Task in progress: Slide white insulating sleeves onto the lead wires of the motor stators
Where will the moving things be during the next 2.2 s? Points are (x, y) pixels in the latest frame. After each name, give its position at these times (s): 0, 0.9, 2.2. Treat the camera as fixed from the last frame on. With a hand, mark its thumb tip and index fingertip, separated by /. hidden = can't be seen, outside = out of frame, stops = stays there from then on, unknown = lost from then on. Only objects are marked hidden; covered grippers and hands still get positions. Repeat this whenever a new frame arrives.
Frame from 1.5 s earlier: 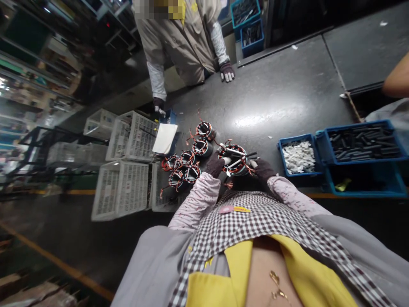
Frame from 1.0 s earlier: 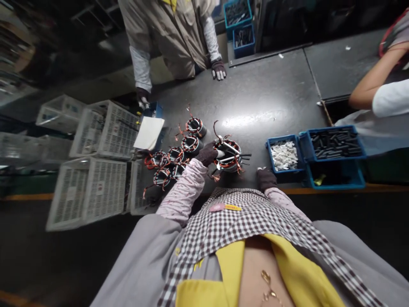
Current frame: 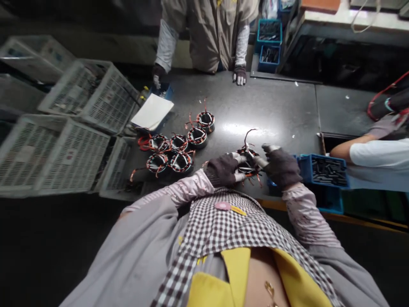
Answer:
left hand: (245, 178)/(250, 167) (247, 176)/(245, 166) (254, 180)/(257, 175)
right hand: (255, 158)/(261, 150) (253, 143)/(249, 154) (248, 158)/(246, 156)

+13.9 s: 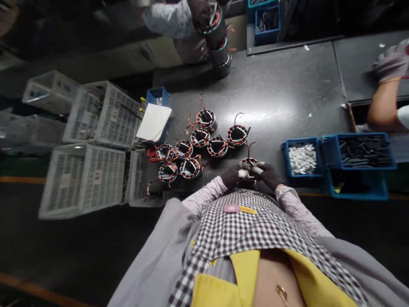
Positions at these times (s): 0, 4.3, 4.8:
wound motor stator with lead wires: (249, 171) hidden (241, 160)
wound motor stator with lead wires: hidden (192, 85) (193, 96)

